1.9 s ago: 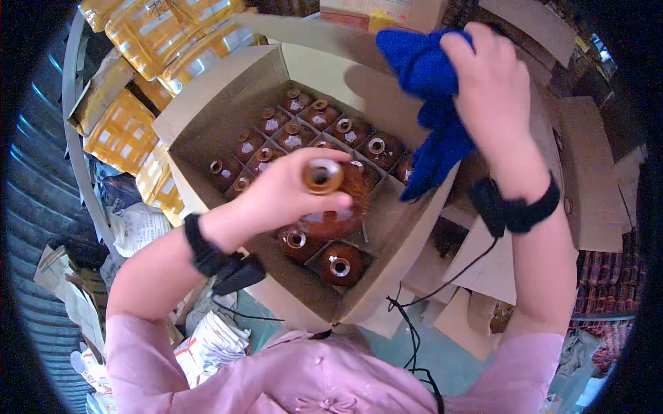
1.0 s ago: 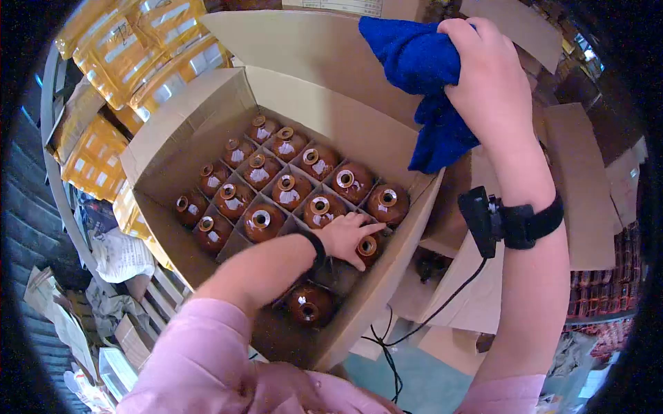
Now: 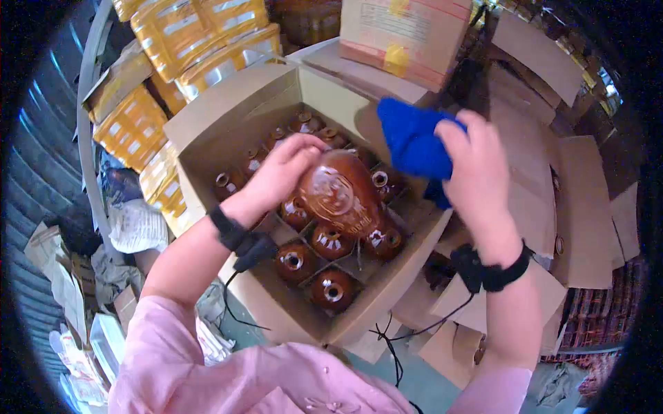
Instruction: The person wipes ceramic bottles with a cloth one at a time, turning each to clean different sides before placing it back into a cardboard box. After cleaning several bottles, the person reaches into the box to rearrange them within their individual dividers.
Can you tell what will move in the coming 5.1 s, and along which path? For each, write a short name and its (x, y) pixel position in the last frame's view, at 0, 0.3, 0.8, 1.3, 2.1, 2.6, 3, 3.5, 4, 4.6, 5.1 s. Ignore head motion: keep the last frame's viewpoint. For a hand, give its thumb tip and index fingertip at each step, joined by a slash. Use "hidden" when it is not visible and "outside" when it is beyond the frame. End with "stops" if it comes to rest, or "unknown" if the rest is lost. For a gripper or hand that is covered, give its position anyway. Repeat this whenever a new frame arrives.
brown ceramic bottle: (340, 193) (244, 222) (280, 290) (272, 266) (296, 303) (236, 273) (186, 272) (152, 274) (165, 249) (187, 248) (197, 256)
blue cloth: (416, 145) (385, 237) (334, 307) (347, 289) (354, 280) (341, 276) (428, 142) (442, 149) (447, 144) (445, 169) (141, 159)
cardboard box with dividers: (316, 202) (292, 195) (292, 195) (292, 195) (292, 195) (292, 195) (313, 180) (321, 180) (318, 183) (316, 169) (316, 169)
left hand: (314, 152)/(322, 149) (199, 188)/(212, 175) (290, 252)/(283, 217) (235, 288)/(256, 223) (253, 297)/(301, 254) (180, 267)/(242, 247) (136, 280)/(183, 249) (111, 291)/(146, 249) (120, 266)/(166, 228) (143, 254)/(179, 238) (155, 268)/(203, 239)
right hand: (452, 152)/(442, 128) (409, 239)/(405, 205) (353, 264)/(321, 245) (392, 295)/(371, 244) (383, 283)/(366, 250) (347, 239)/(347, 239) (454, 101)/(460, 93) (458, 107)/(470, 116) (474, 106)/(491, 103) (514, 107)/(470, 91) (94, 53)/(106, 57)

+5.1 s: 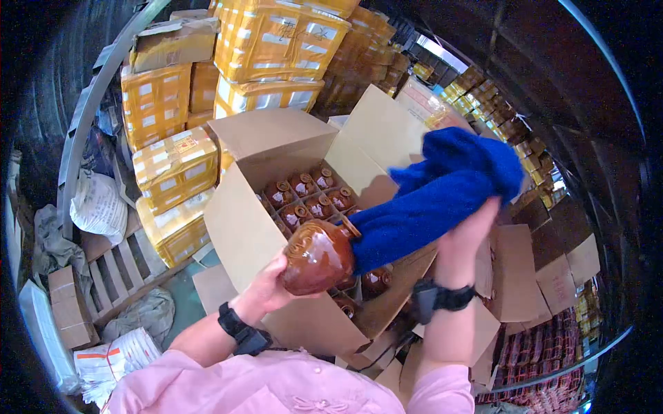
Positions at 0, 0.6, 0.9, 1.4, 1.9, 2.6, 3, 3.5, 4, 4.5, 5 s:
brown ceramic bottle: (318, 256) (353, 285) (410, 306) (354, 247) (357, 268) (331, 303) (345, 294) (357, 272) (387, 305) (387, 327) (383, 273)
blue cloth: (440, 195) (372, 279) (308, 265) (434, 265) (409, 268) (359, 245) (384, 291) (377, 280) (417, 266) (398, 283) (386, 302)
left hand: (282, 258)/(310, 245) (328, 302)/(362, 280) (369, 326)/(412, 310) (318, 248)/(339, 235) (352, 311)/(340, 234) (306, 300)/(329, 267) (328, 327)/(353, 260) (366, 324)/(354, 261) (380, 290)/(373, 259) (371, 352)/(387, 304) (391, 289)/(364, 241)
right hand: (492, 185)/(461, 153) (359, 256)/(343, 260) (365, 268)/(342, 268) (444, 262)/(434, 240) (379, 266)/(391, 242) (367, 256)/(360, 239) (384, 298)/(383, 263) (377, 268)/(358, 256) (416, 271)/(399, 261) (398, 290)/(378, 291) (398, 277)/(392, 267)

